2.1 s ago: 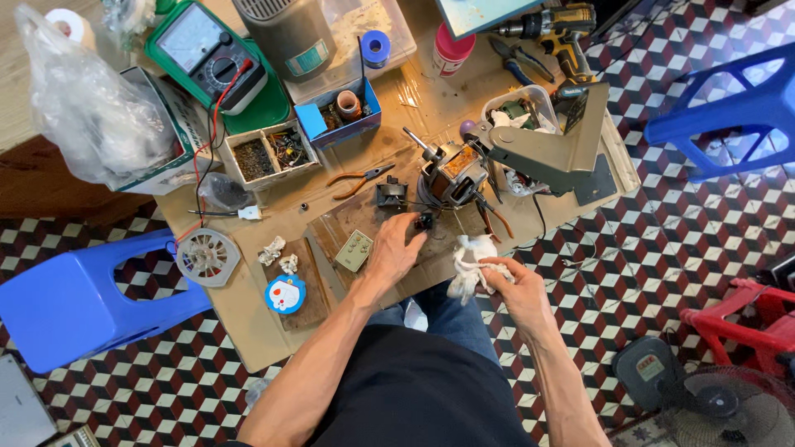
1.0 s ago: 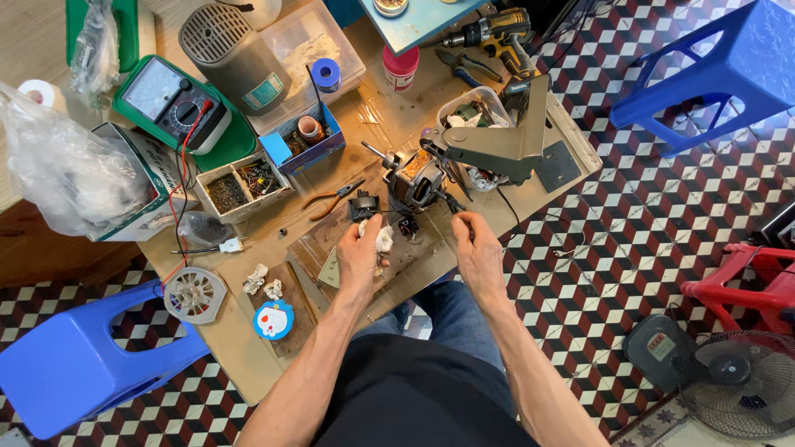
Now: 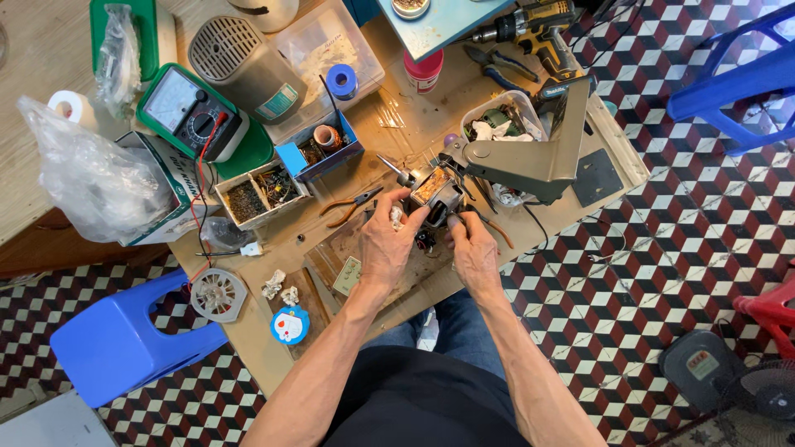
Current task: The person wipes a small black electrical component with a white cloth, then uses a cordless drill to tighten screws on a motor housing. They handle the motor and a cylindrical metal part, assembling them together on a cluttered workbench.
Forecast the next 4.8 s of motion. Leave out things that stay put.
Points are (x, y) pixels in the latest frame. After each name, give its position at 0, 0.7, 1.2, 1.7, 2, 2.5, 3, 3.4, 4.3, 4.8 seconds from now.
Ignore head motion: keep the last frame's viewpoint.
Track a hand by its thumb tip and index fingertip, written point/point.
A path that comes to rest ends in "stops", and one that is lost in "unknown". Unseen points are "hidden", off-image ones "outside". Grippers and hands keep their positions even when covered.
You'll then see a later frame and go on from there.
crumpled white cloth: (397, 216) (405, 214) (405, 220) (407, 223) (394, 239) (391, 216) (403, 215) (396, 215) (395, 225) (391, 239)
fan motor with grey stand arm: (436, 194) (442, 196) (442, 197) (442, 199) (442, 203) (445, 205) (450, 207) stops
left hand: (425, 212)/(406, 195) (433, 212)/(414, 199) (434, 216)/(415, 204) (434, 217)/(416, 204) (389, 200)/(391, 202) (397, 177)/(407, 171) (409, 169)/(412, 186) (394, 167)/(413, 176) (390, 186)/(405, 186) (383, 205)/(393, 200)
right hand: (455, 218)/(451, 224) (466, 219)/(463, 225) (467, 224)/(459, 233) (473, 223)/(462, 239) (472, 225)/(460, 241) (480, 222)/(467, 244) (484, 224)/(473, 242) (489, 224)/(474, 246) (489, 219)/(475, 239) (490, 215)/(481, 243)

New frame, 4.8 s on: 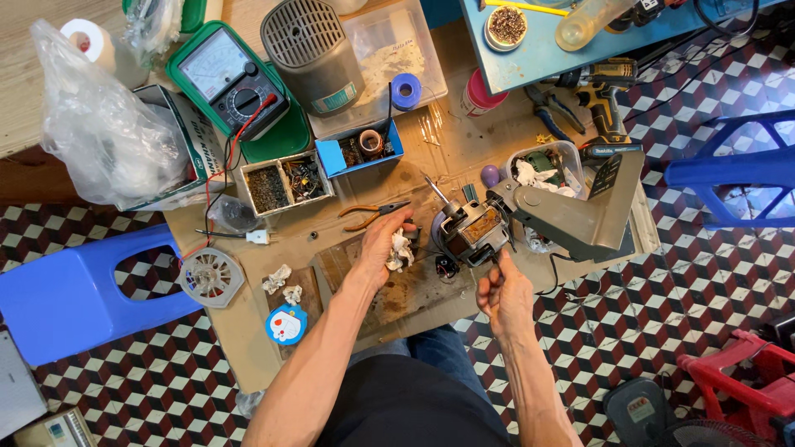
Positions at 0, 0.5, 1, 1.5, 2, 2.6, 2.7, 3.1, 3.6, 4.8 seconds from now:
crumpled white cloth: (400, 251) (401, 248) (402, 246) (403, 249) (404, 249) (405, 249) (404, 251) (404, 251) (408, 252) (437, 247)
left hand: (401, 215)/(409, 211) (400, 217)/(408, 215) (398, 217)/(407, 215) (399, 218)/(408, 216) (400, 219)/(409, 217) (400, 220)/(410, 217) (400, 220)/(409, 218) (399, 221)/(409, 219) (405, 221)/(414, 219) (473, 240)/(437, 221)

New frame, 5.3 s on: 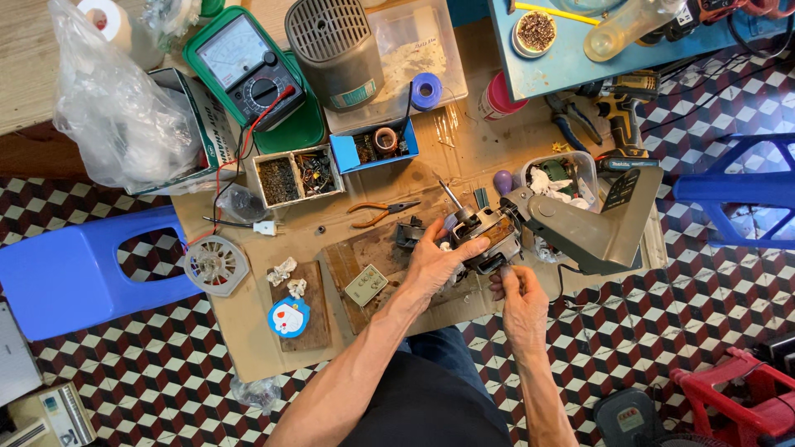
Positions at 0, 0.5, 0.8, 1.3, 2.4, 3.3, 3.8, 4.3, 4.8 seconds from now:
crumpled white cloth: (445, 247) (445, 247) (446, 247) (446, 247) (444, 246) (448, 271) (439, 266) (431, 218) (432, 222)
fan motor with grey stand arm: (488, 238) (489, 238) (490, 238) (489, 238) (486, 238) (480, 235) (479, 235) stops
left hand: (484, 246)/(439, 221) (484, 246)/(440, 221) (484, 246)/(441, 219) (484, 246)/(441, 218) (481, 245)/(437, 218) (476, 243)/(433, 215) (461, 232)/(434, 213) (445, 182)/(446, 193) (449, 183)/(447, 193)
right hand: (507, 269)/(500, 273) (515, 267)/(499, 277) (512, 266)/(500, 276) (515, 263)/(496, 278) (515, 260)/(496, 281) (504, 259)/(485, 273) (507, 262)/(491, 271) (458, 246)/(503, 215) (461, 246)/(502, 217)

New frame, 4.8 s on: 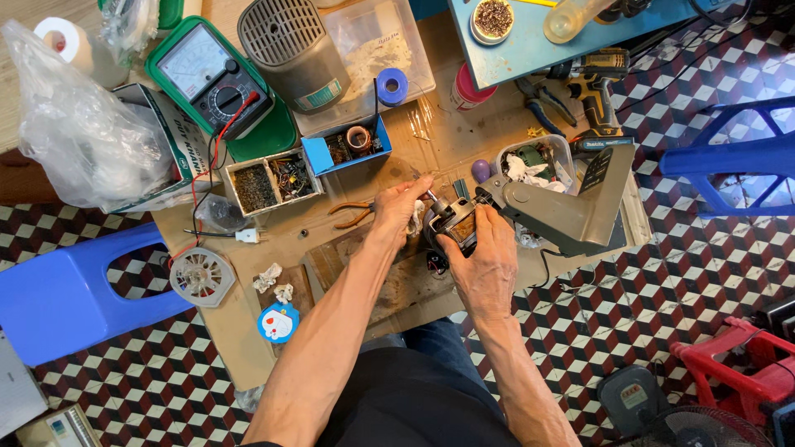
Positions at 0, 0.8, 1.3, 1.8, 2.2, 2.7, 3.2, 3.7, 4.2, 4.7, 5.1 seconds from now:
crumpled white cloth: (416, 217) (416, 215) (415, 217) (407, 221) (414, 213) (418, 214) (418, 214) (416, 215) (412, 217) (412, 283) (355, 224)
left hand: (429, 177)/(429, 187) (431, 175)/(425, 187) (427, 175)/(432, 180) (421, 174)/(429, 178) (428, 165)/(430, 177) (430, 163)/(430, 186) (433, 160)/(431, 183) (432, 166)/(430, 184) (417, 173)/(419, 179) (403, 263)/(423, 256) (349, 212)/(356, 207)
right hand: (443, 239)/(481, 207) (441, 241)/(479, 208) (441, 238)/(479, 207) (441, 237)/(479, 204) (443, 237)/(481, 204) (444, 237)/(482, 204) (444, 238)/(482, 205) (443, 238)/(481, 205) (445, 238)/(480, 205) (415, 273)/(417, 246) (449, 283)/(447, 253)

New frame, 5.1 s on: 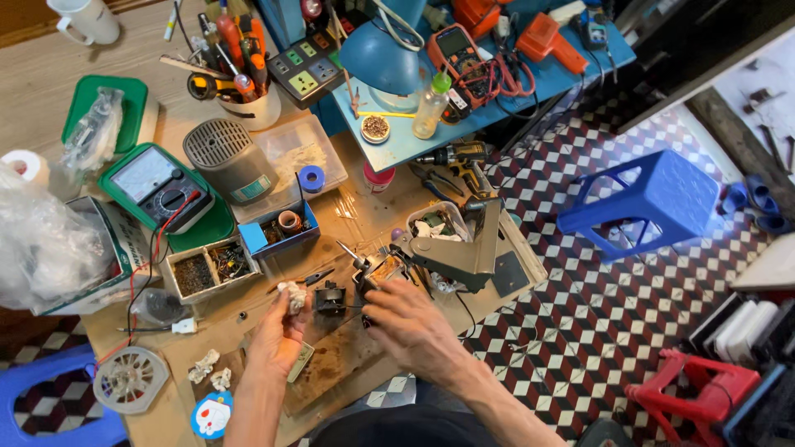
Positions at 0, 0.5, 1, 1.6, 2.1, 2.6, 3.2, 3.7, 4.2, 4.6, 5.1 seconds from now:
crumpled white cloth: (293, 297) (297, 275) stops
fan motor with grey stand arm: (384, 272) (384, 272) (384, 272) (384, 272) (384, 272) (384, 272) (384, 272) (390, 282) (381, 283) (371, 288) (381, 336)
yellow and black cordless drill: (466, 165) (466, 165) (470, 167) (468, 169) (480, 170) (488, 166) (466, 166) stops
left hand: (288, 290)/(296, 286) (285, 309)/(263, 313) (365, 383)/(330, 382) (312, 368)/(271, 370) (360, 371)/(327, 376) (400, 301)/(340, 308) (349, 338)/(325, 332) (358, 327)/(347, 310) (395, 296)/(364, 283) (408, 308)/(368, 285) (393, 333)/(366, 342)
right hand: (377, 328)/(371, 300) (480, 182)/(493, 173) (465, 183)/(464, 179) (467, 180)/(471, 179) (466, 188)/(470, 187) (473, 186)/(475, 188) (442, 282)/(439, 237) (447, 286)/(450, 250) (453, 294)/(460, 254) (463, 320)/(474, 284) (471, 377)/(484, 377)

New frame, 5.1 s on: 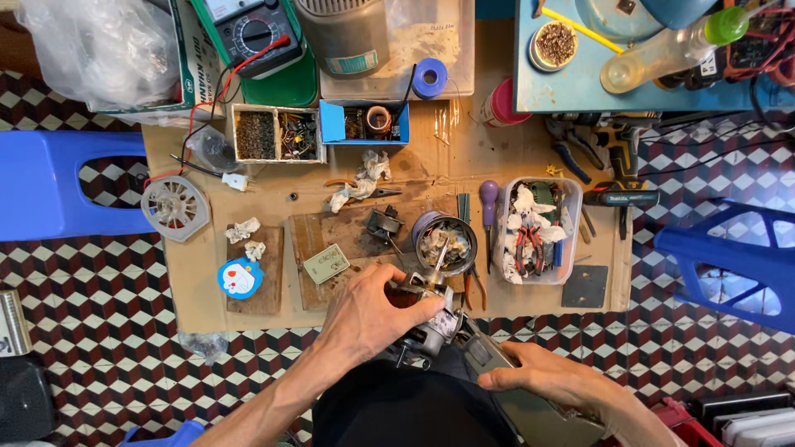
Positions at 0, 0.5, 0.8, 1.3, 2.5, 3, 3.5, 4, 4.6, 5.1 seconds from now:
fan motor with grey stand arm: (426, 318) (445, 269) (452, 248) (464, 248) (448, 245) (450, 250) (450, 248) (455, 249) stops
yellow and black cordless drill: (620, 149) (620, 149) (620, 149) (620, 149) (620, 149) (598, 150) (672, 158) outside (617, 291) (605, 280)
left hand: (436, 308)/(403, 291) (425, 226)/(425, 264) (421, 208)/(436, 244) (436, 255)/(394, 208) (436, 264)/(418, 206) (437, 273)/(417, 216) (442, 271)/(421, 213) (452, 264)/(424, 202) (461, 263)/(432, 197) (463, 270)/(435, 204)
right hand: (488, 373)/(497, 368) (514, 298)/(547, 296) (521, 256)/(548, 230) (513, 245)/(544, 237) (709, 169)/(685, 172) (576, 144)/(586, 139) (641, 171)/(641, 170) outside/(763, 284) (578, 298)/(583, 280) (568, 296)/(572, 277)

